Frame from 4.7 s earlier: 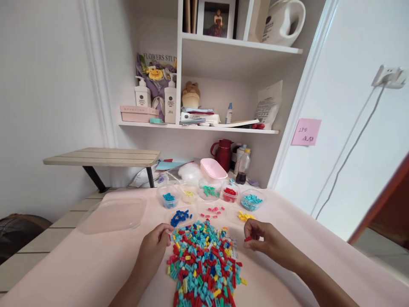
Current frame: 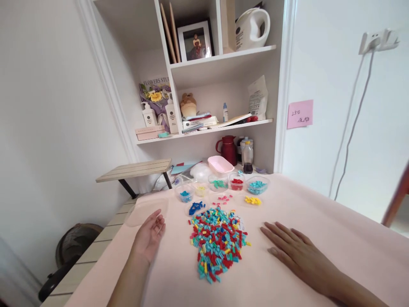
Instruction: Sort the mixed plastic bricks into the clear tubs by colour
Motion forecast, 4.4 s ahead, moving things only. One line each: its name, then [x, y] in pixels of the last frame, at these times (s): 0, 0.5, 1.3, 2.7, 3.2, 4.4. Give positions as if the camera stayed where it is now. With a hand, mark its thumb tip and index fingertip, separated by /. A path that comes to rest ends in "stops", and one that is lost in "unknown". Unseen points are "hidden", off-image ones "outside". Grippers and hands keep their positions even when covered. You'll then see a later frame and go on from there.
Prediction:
left hand: [158, 221]/[161, 215] [172, 265]/[180, 246] [176, 259]/[181, 244] stops
right hand: [274, 253]/[262, 230] [274, 251]/[262, 230] [275, 247]/[264, 233] [257, 234]/[249, 237] [259, 233]/[246, 234] [253, 240]/[244, 237]

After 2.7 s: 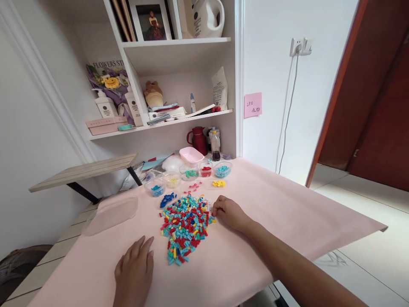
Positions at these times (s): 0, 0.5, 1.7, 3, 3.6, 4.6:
right hand: [220, 212]/[214, 216] [222, 211]/[212, 215] [217, 218]/[209, 217] [226, 210]/[219, 212] [227, 211]/[218, 213] [225, 209]/[217, 208]

